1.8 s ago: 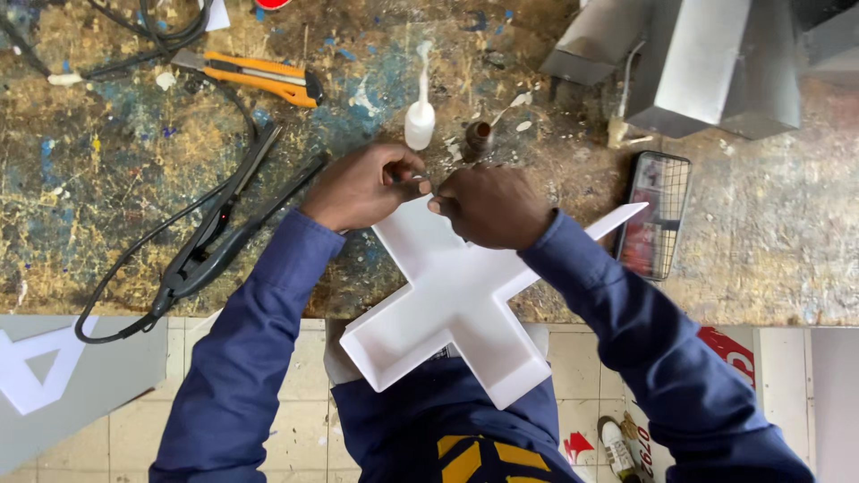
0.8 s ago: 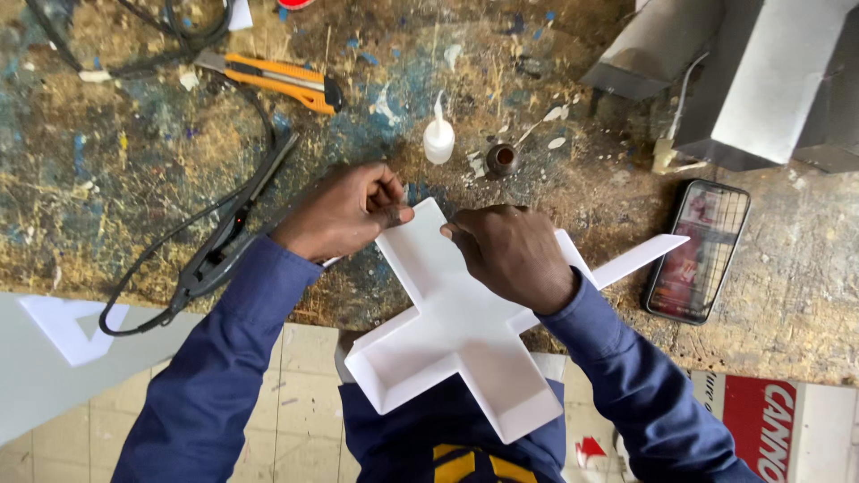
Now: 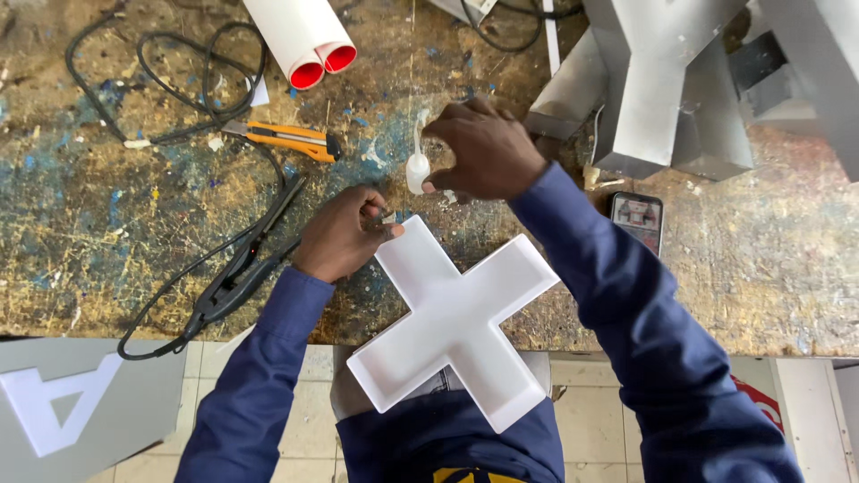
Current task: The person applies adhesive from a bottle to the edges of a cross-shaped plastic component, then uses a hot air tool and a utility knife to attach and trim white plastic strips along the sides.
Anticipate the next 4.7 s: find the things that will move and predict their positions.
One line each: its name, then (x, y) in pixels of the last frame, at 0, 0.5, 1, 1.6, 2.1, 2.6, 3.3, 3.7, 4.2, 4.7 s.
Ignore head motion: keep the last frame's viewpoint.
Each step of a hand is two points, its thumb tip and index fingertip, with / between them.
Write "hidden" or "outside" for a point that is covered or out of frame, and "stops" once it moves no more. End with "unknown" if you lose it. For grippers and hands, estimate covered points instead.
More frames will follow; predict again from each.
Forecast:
white cross-shaped plastic letter with side strips: (450, 318) (457, 316) (457, 316) (447, 314) (441, 310) stops
white glue bottle with long nozzle: (417, 172) (417, 166) (613, 226) (653, 274) (677, 302) (667, 296) (667, 296) (667, 296) (682, 289) (547, 176)
left hand: (398, 230)/(379, 213) (434, 187)/(408, 172) (553, 249)/(562, 244) (535, 250)/(532, 254) (521, 247)/(537, 247) (511, 250)/(538, 247) (514, 248)/(533, 249) (511, 248)/(533, 250) (516, 255)/(539, 245) (521, 269)/(532, 252)
right hand: (427, 189)/(420, 132) (412, 159)/(412, 144) (613, 253)/(625, 208) (676, 277)/(673, 262) (680, 295)/(688, 295) (665, 286)/(674, 287) (666, 286)/(675, 285) (662, 285)/(677, 285) (692, 286)/(699, 281) (535, 195)/(538, 165)

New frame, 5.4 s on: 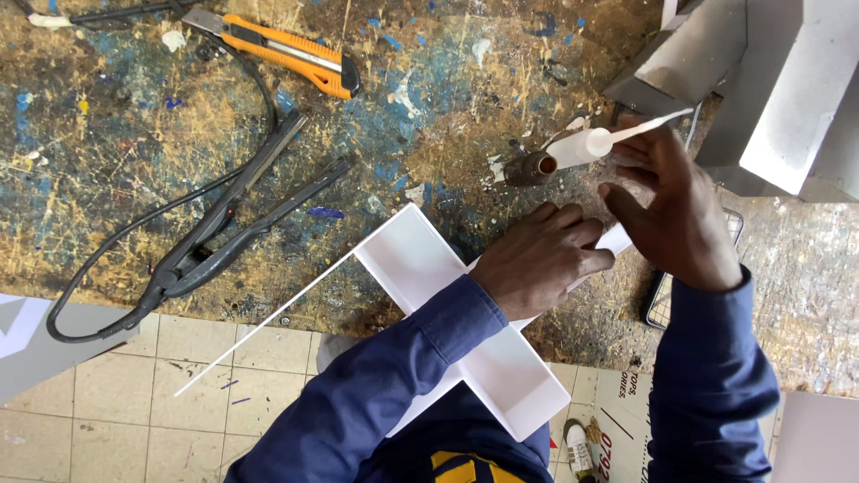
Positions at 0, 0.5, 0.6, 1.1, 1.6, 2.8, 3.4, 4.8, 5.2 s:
white cross-shaped plastic letter with side strips: (463, 315) (461, 317) (462, 319) (454, 325) (452, 334) stops
small brown bottle: (532, 169) (532, 169) (532, 169) (529, 169) (704, 285) (616, 289) (612, 289) (656, 277) (630, 310)
left hand: (576, 275)/(594, 270) (557, 269)/(593, 261) (567, 273)/(593, 264) (558, 303)/(548, 238) (547, 304)/(549, 245) (551, 300)/(555, 248) (549, 297)/(555, 250) (555, 303)/(557, 245) (551, 303)/(587, 229)
right hand: (607, 191)/(619, 130) (633, 220)/(632, 205) (611, 227)/(607, 213) (526, 215)/(551, 151) (672, 324)/(697, 257) (624, 302)/(619, 288) (627, 303)/(610, 286) (663, 304)/(682, 275) (618, 333)/(625, 298)

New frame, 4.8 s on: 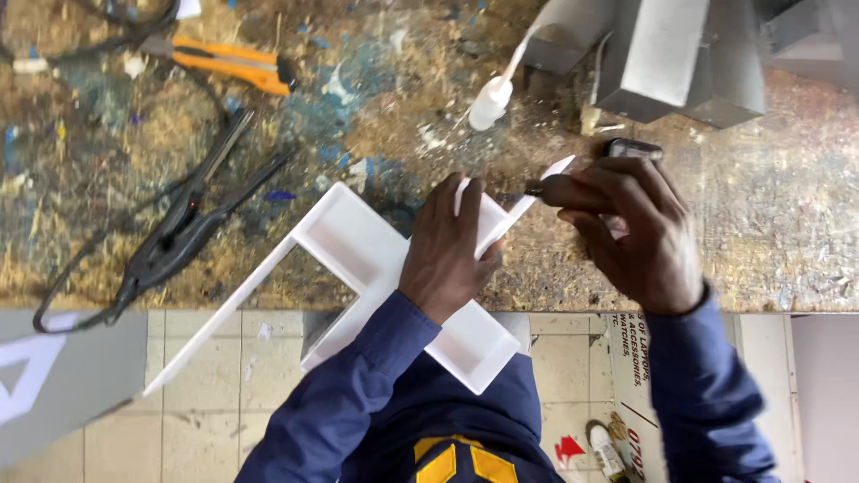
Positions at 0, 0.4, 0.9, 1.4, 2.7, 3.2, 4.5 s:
white cross-shaped plastic letter with side strips: (403, 282) (394, 284) (371, 274) (366, 278) (376, 273) stops
small brown bottle: (566, 192) (554, 240) (528, 269) (526, 267) (595, 249) (595, 194) (441, 188)
cream spray cap with dip tube: (589, 119) (589, 119) (589, 119) (589, 119) (556, 114) (460, 173) (384, 189)
left hand: (493, 241)/(478, 182) (496, 247)/(502, 164) (506, 248)/(490, 161) (494, 251)/(488, 167) (535, 137)/(557, 114) (448, 180)/(455, 177) (369, 223)/(371, 217)
right hand: (569, 207)/(576, 176) (548, 253)/(552, 224) (529, 277)/(546, 249) (522, 254)/(544, 234) (606, 279)/(634, 238) (609, 230)/(656, 198) (518, 209)/(473, 196)

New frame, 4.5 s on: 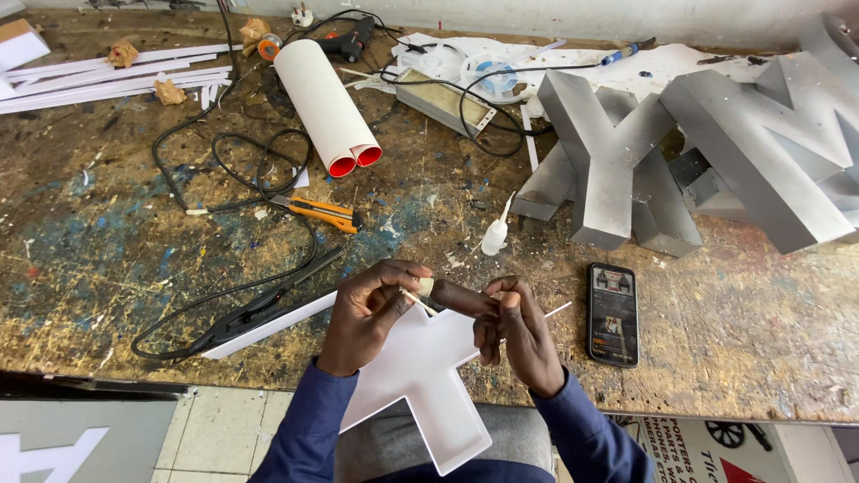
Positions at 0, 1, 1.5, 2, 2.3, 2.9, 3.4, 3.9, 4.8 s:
white cross-shaped plastic letter with side strips: (407, 365) (407, 365) (407, 365) (407, 365) (407, 365) (416, 363) (428, 360) (419, 351) (416, 339)
small brown bottle: (463, 299) (442, 303) (442, 306) (435, 320) (443, 297) (421, 146) stops
cream spray cap with dip tube: (423, 287) (399, 287) (402, 287) (401, 300) (421, 258) (450, 144) stops
black corded flat-iron heating tool: (262, 302) (262, 302) (262, 302) (262, 302) (262, 302) (262, 302) (262, 302) (266, 309) (429, 325)
left hand: (416, 295)/(418, 291) (399, 296)/(401, 276) (407, 291)/(407, 273) (414, 302)/(417, 289) (400, 294)/(382, 255) (493, 355)/(470, 283) (489, 347)/(472, 280) (254, 348)/(240, 309) (410, 361)/(391, 334)
right hand: (516, 292)/(486, 288) (444, 344)/(462, 294) (461, 333)/(472, 301) (456, 327)/(438, 314) (466, 296)/(448, 280) (508, 354)/(503, 290) (499, 338)/(474, 288) (476, 318)/(459, 285) (410, 346)/(385, 307)

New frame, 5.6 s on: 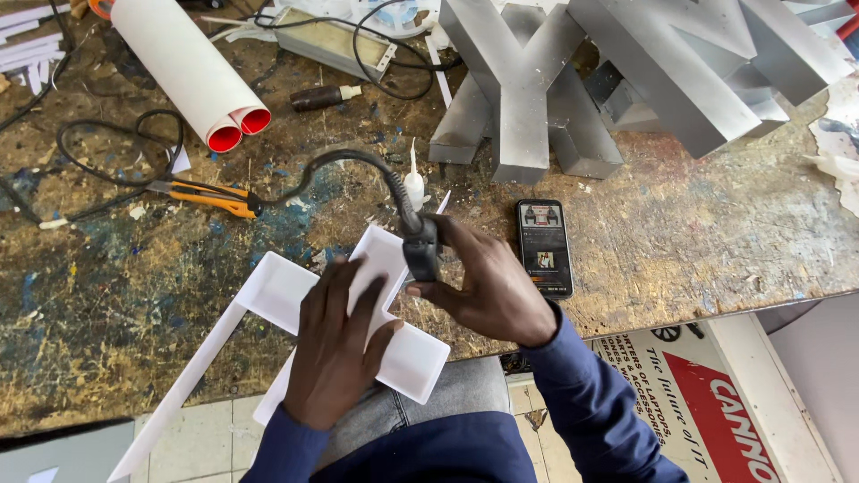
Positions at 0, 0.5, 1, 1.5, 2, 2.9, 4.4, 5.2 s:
white cross-shaped plastic letter with side strips: (346, 325) (338, 337) (327, 340) (303, 334) (306, 331) (308, 332) (301, 317) (309, 329)
black corded flat-iron heating tool: (421, 252) (465, 258) (481, 256) (499, 266) (436, 274) (429, 275) (395, 257) (405, 261)
left hand: (399, 324)/(383, 276) (297, 324)/(335, 287) (386, 306)/(363, 239) (374, 318)/(382, 261) (412, 315)/(396, 256) (399, 303)/(405, 265) (397, 272)/(403, 269) (405, 276)/(406, 282)
right hand: (405, 293)/(420, 226) (455, 289)/(444, 239) (466, 288)/(467, 240) (467, 308)/(469, 244) (427, 318)/(427, 266) (428, 321)/(439, 269) (403, 292)/(421, 275) (402, 302)/(414, 266)

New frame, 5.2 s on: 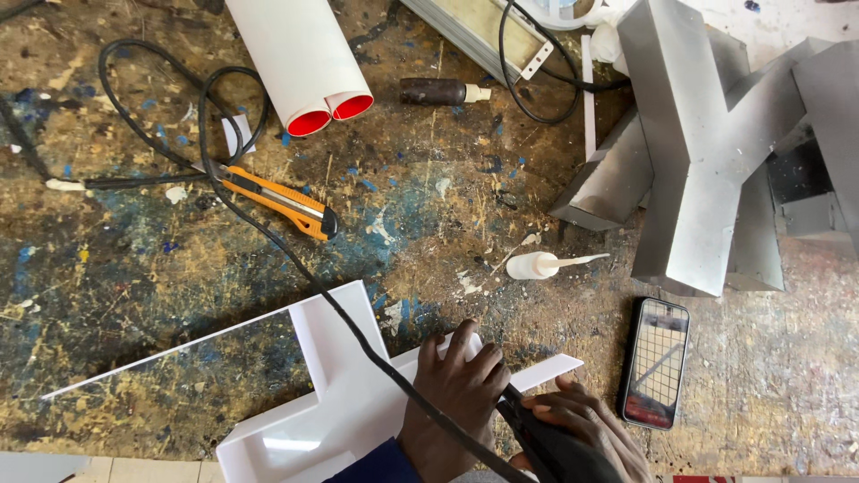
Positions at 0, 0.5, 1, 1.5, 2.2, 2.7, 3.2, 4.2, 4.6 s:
black corded flat-iron heating tool: (553, 443) (544, 424) (585, 433) (594, 463) (585, 455) (593, 453) (583, 434) (567, 415) (569, 416)
left hand: (494, 375)/(493, 380) (480, 399)/(495, 376) (490, 412)/(510, 369) (486, 413)/(512, 357) (481, 400)/(512, 354) (486, 395)/(511, 353) (482, 413)/(515, 353) (482, 411)/(512, 363) (481, 411)/(512, 364)
right hand: (515, 461)/(535, 409) (508, 425)/(519, 392) (521, 431)/(531, 391) (526, 450)/(548, 414) (527, 458)/(554, 411) (544, 474)/(560, 409) (524, 432)/(516, 443) (527, 421)/(519, 432) (527, 420)/(516, 418)

